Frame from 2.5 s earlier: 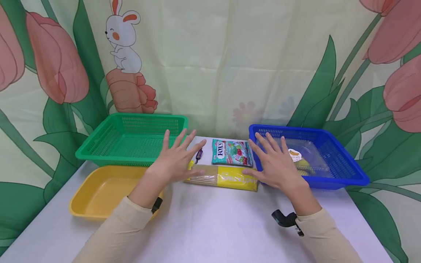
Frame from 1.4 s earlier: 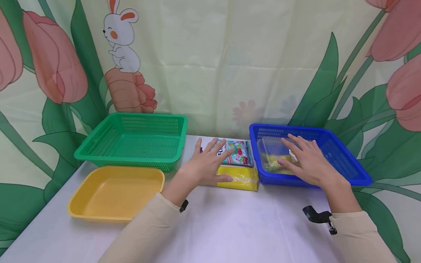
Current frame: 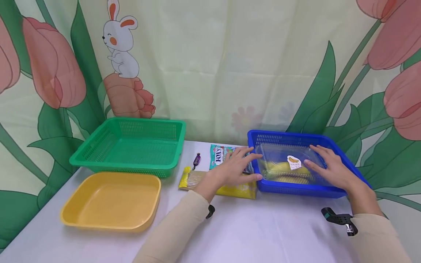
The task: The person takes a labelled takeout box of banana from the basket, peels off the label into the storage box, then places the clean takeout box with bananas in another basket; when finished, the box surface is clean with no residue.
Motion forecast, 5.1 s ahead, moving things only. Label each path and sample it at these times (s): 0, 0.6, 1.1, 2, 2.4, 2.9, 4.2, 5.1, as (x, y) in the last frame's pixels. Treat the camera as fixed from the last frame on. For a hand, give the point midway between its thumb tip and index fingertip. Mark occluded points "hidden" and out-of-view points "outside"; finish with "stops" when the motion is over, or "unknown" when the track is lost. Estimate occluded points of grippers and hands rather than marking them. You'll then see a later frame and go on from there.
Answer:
clear plastic takeout box of bananas: (292, 164) (292, 164) (293, 163) (294, 161) (299, 158) (300, 152) (263, 158) (236, 171)
white banana label sticker: (294, 162) (294, 162) (294, 161) (294, 158) (299, 154) (302, 148) (265, 155) (240, 166)
left hand: (265, 167) (265, 168) (264, 170) (264, 170) (261, 170) (244, 166) (218, 159) (199, 171)
right hand: (312, 154) (318, 155) (317, 155) (325, 148) (332, 145) (338, 138) (299, 140) (271, 153)

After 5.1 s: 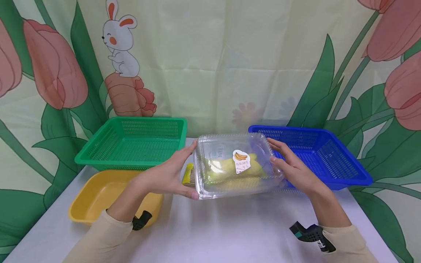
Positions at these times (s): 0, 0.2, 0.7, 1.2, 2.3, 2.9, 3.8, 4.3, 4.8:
clear plastic takeout box of bananas: (237, 165) (231, 169) (221, 182) (220, 194) (217, 206) stops
white banana label sticker: (241, 161) (235, 165) (225, 178) (224, 191) (219, 203) stops
left hand: (200, 167) (193, 170) (184, 178) (189, 190) (185, 204) unknown
right hand: (272, 148) (267, 153) (259, 177) (259, 195) (256, 201) (246, 195) (237, 201) stops

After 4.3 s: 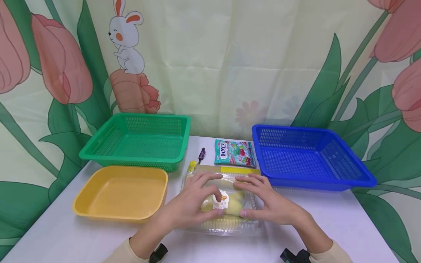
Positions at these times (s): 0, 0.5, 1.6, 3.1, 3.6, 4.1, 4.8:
white banana label sticker: (221, 200) (222, 199) (221, 199) (205, 185) (197, 171) (163, 169) (139, 176)
left hand: (223, 208) (223, 211) (222, 211) (209, 187) (194, 182) (159, 179) (135, 185)

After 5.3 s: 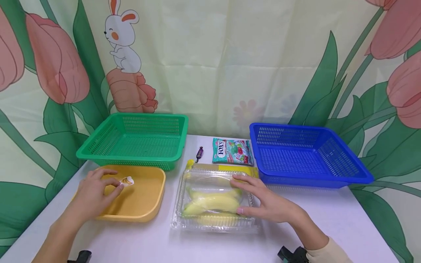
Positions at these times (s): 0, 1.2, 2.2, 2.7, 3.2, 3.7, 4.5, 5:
white banana label sticker: (127, 181) (123, 188) stops
left hand: (123, 189) (121, 197) (125, 197) (125, 195) (125, 189) (135, 188) (158, 188) (177, 191)

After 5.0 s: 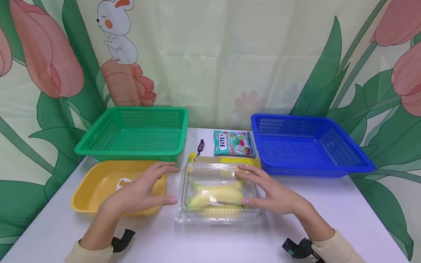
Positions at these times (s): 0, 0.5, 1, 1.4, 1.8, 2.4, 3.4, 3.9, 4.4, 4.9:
clear plastic takeout box of bananas: (220, 193) (220, 193) (219, 193) (218, 191) (218, 190) (216, 178) (196, 145) (180, 133) (164, 124) (152, 122)
left hand: (180, 186) (191, 191) (194, 196) (198, 196) (198, 195) (191, 182) (173, 149) (157, 136) (141, 125) (130, 123)
right hand: (242, 189) (244, 187) (249, 193) (250, 195) (249, 196) (249, 185) (227, 152) (210, 138) (193, 128) (180, 123)

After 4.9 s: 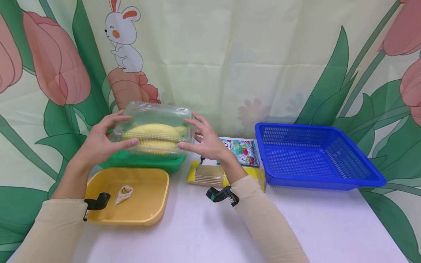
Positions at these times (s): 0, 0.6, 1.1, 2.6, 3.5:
clear plastic takeout box of bananas: (155, 129) (148, 133) (150, 137) (152, 142) (152, 142)
left hand: (133, 130) (129, 134) (129, 139) (135, 145) (133, 140)
right hand: (183, 131) (175, 134) (174, 137) (168, 145) (173, 142)

